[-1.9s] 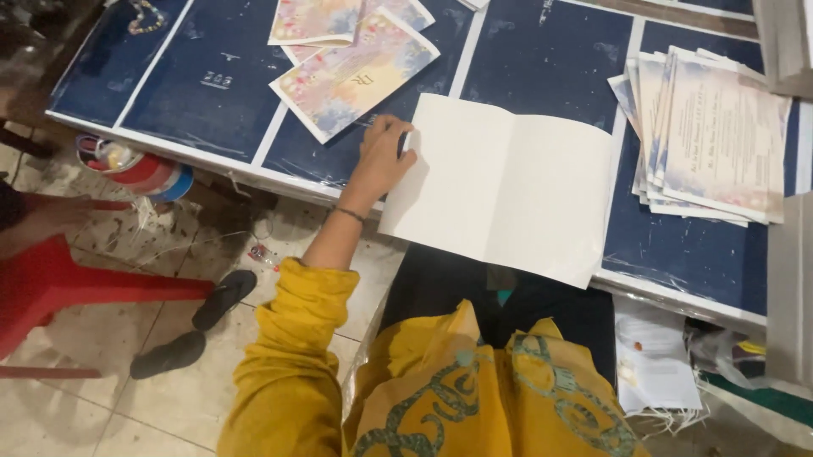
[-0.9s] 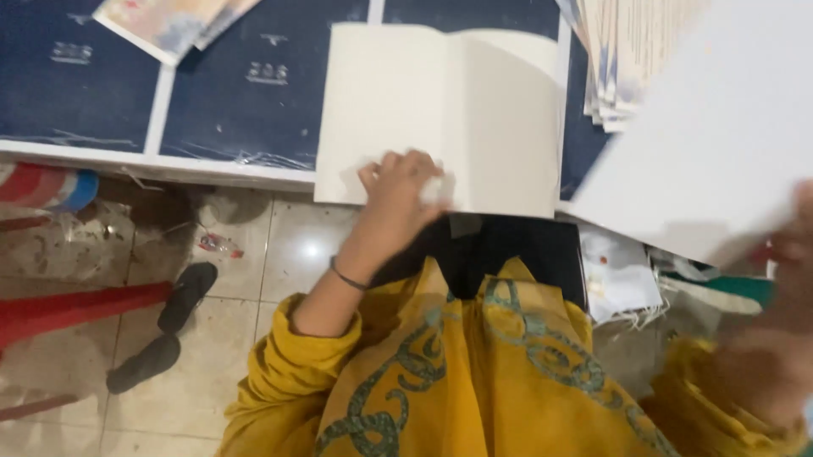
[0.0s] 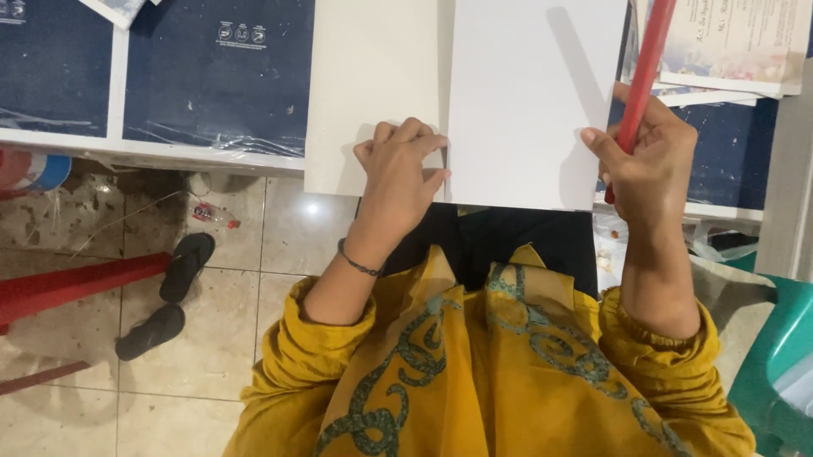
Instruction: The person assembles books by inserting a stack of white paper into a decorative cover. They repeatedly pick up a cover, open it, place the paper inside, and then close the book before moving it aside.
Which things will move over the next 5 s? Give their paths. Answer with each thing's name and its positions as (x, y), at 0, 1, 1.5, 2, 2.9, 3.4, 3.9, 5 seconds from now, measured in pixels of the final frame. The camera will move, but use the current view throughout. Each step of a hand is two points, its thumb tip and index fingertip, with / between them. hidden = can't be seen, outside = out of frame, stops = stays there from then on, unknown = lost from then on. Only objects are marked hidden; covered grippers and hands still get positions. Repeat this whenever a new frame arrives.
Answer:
floral folded cover with monogram: (426, 89) (411, 90) (408, 77) (500, 82) (504, 91) (502, 80) (520, 83) outside
white insert sheet: (533, 95) (519, 99) (503, 90) hidden hidden hidden hidden hidden
red stick: (642, 83) (596, 80) (570, 69) (542, 138) (431, 126) (511, 97) (596, 97) (671, 90)
left hand: (446, 174)/(450, 149) (458, 197)/(470, 174) (397, 149)/(376, 93) (523, 158)/(507, 91) (524, 251)/(548, 214) (514, 237)/(550, 200) (488, 187)/(492, 139) outside
right hand: (585, 129)/(613, 89) (564, 138)/(595, 140) (546, 129)/(575, 139) (532, 192)/(559, 135) (477, 121)/(463, 108) (531, 99)/(526, 105) (555, 135)/(562, 119) (617, 132)/(620, 120)

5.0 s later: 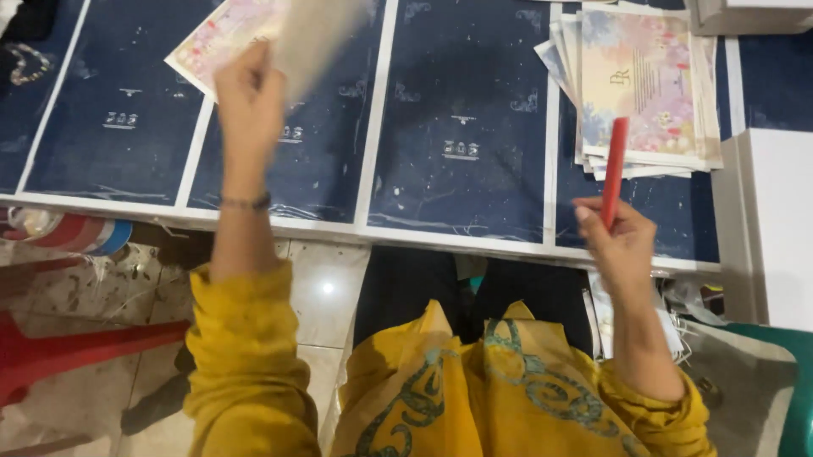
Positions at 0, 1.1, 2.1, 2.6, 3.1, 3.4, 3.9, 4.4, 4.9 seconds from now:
red stick: (614, 178) (558, 229) outside outside (771, 185) (655, 160) (600, 156) (557, 157) (539, 154)
floral folded cover with text: (311, 44) (485, 184) (446, 181) (446, 181) (446, 181) (424, 172) (415, 166) (416, 173) (413, 166)
white insert sheet: (785, 228) (785, 228) outside outside (685, 214) (520, 190) (493, 178) (520, 177) (517, 177)
left hand: (276, 77)/(282, 48) (509, 262)/(498, 255) (309, 230)/(305, 219) (311, 237)/(314, 222) (388, 237)/(399, 222) (456, 235)/(451, 210) (441, 235)/(443, 216) (436, 241)/(444, 226) (389, 247)/(377, 209)
right hand: (577, 210)/(579, 200) (510, 250)/(518, 242) outside outside unknown

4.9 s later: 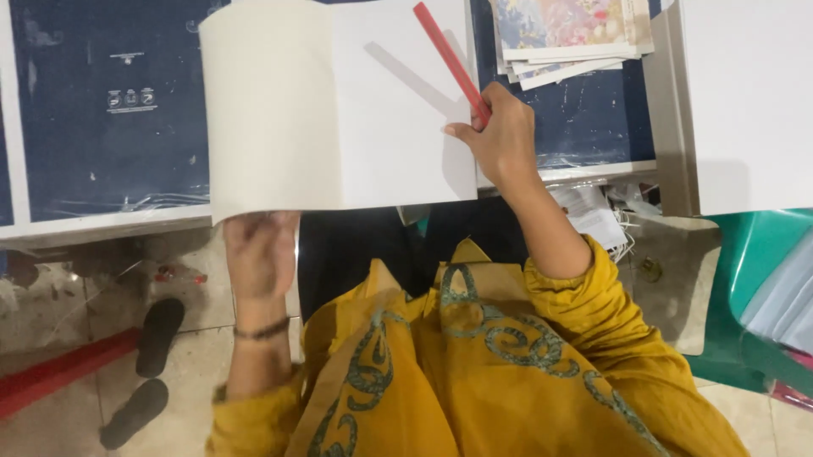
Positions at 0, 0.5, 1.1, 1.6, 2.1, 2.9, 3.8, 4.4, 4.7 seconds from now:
red stick: (452, 66) (446, 132) (431, 110) (357, 24) (451, 45) (501, 90) (531, 153) (538, 167) (505, 156)
floral folded cover with text: (311, 108) (398, 100) (396, 98) (392, 107) (392, 103) outside stops
floral folded cover with monogram: hidden hidden outside outside outside outside (395, 138) (392, 133) (399, 128)
left hand: (293, 215)/(266, 172) (436, 174)/(422, 130) (465, 257)/(465, 208) (439, 238)/(443, 212) (386, 202)/(364, 160) (141, 6)/outside (387, 174)/(394, 172) (471, 197)/(458, 199) (458, 207)/(455, 203)
right hand: (451, 130)/(475, 118) (452, 183)/(461, 133) (450, 143)/(438, 127) (356, 76)/(382, 64) (466, 81)/(472, 72) (518, 111)/(531, 102) (525, 142)/(483, 162) (476, 197)/(470, 189) (479, 204)/(474, 185)

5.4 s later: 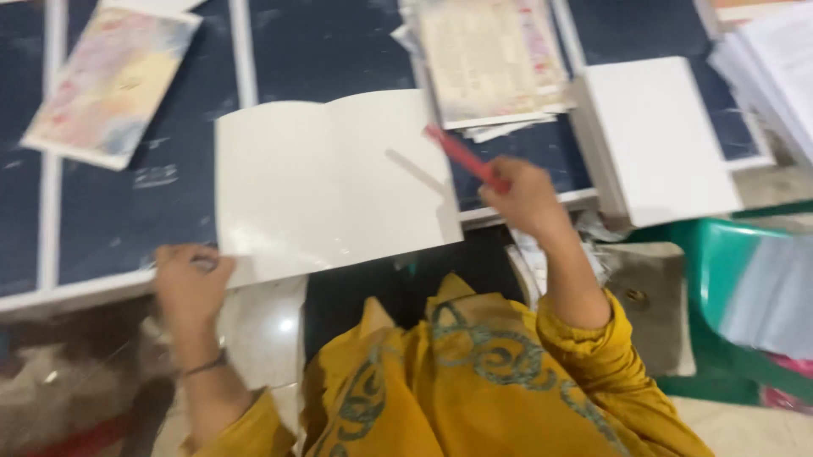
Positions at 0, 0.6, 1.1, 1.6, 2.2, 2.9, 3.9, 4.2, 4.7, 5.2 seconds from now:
red stick: (467, 160) hidden hidden hidden (484, 124) (469, 155) (447, 149) (451, 151) (471, 169) (500, 121)
floral folded cover with monogram: (338, 184) (345, 177) (352, 171) (348, 177) (323, 183) (323, 182) (317, 184) (328, 186) (355, 211) (360, 203)
white insert sheet: (663, 140) (670, 135) (628, 126) (570, 113) (408, 116) (401, 164) (395, 167) (402, 171) (425, 194) (422, 188)
floral folded cover with monogram: (112, 86) (112, 86) (124, 101) (70, 120) stops
left hand: (227, 260)/(216, 256) (224, 253)/(231, 253) (177, 103)/(132, 56) (302, 157)/(309, 150) (345, 208)/(340, 188) (348, 242)/(343, 220) (348, 239)/(353, 219) (344, 293)/(337, 260) (200, 266)/(199, 248) (153, 200)/(133, 192)
right hand: (489, 190)/(493, 175) (686, 138)/(715, 160) unknown

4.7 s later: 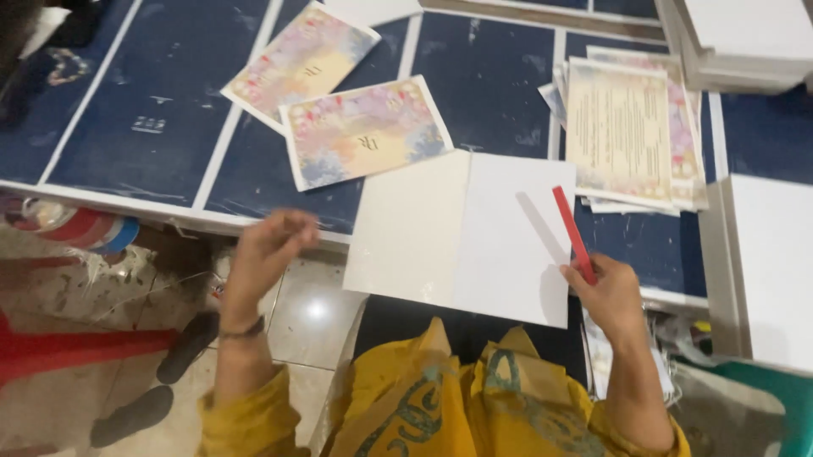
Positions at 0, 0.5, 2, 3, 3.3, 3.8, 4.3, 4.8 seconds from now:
red stick: (574, 235) (618, 199) (602, 188) (603, 192) (603, 192) (604, 197) (550, 219) (569, 191)
floral folded cover with monogram: (445, 235) (453, 229) (453, 229) (453, 229) (453, 229) (453, 229) (438, 221) (484, 208)
floral folded cover with text: (366, 132) (359, 130) (356, 126) (505, 34) (543, 67) (543, 67) (543, 67) hidden
left hand: (313, 238)/(318, 222) (295, 171)/(283, 159) (309, 162)/(300, 156) (440, 22)/(422, 39) (381, 148)/(369, 148) (340, 225)/(352, 227) (385, 279)/(385, 246) (495, 242)/(487, 197)
right hand: (564, 272)/(578, 267) (619, 229)/(635, 230) (613, 209)/(629, 211) (614, 214)/(630, 221) (614, 213)/(630, 217) (614, 219)/(631, 217) (555, 252)/(569, 234) (555, 226)/(555, 220)

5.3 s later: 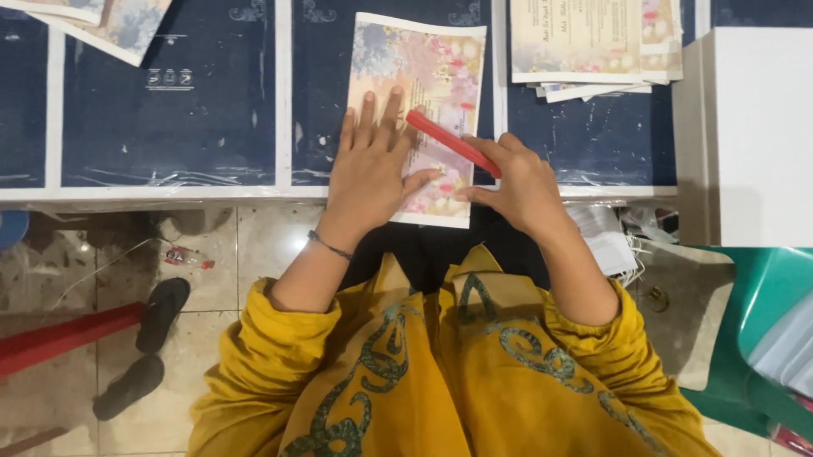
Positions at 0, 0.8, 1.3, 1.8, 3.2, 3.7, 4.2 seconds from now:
red stick: (456, 145) (582, 53) (337, 75) (426, 56) (550, 94) outside (527, 125)
floral folded cover with monogram: (414, 121) (410, 121) (403, 114) (404, 111) outside stops
floral folded cover with monogram: (121, 28) (121, 28) (121, 28) (121, 28) outside outside (391, 92)
left hand: (440, 174)/(419, 118) (457, 233)/(469, 176) (473, 254)/(482, 206) (464, 257)/(477, 203) outside outside (311, 108)/(331, 86)
right hand: (461, 197)/(468, 144) (590, 98)/(587, 76) (363, 64)/(361, 75) (440, 82)/(436, 74) (559, 115)/(574, 108) (524, 38)/(536, 22) (527, 115)/(489, 127)

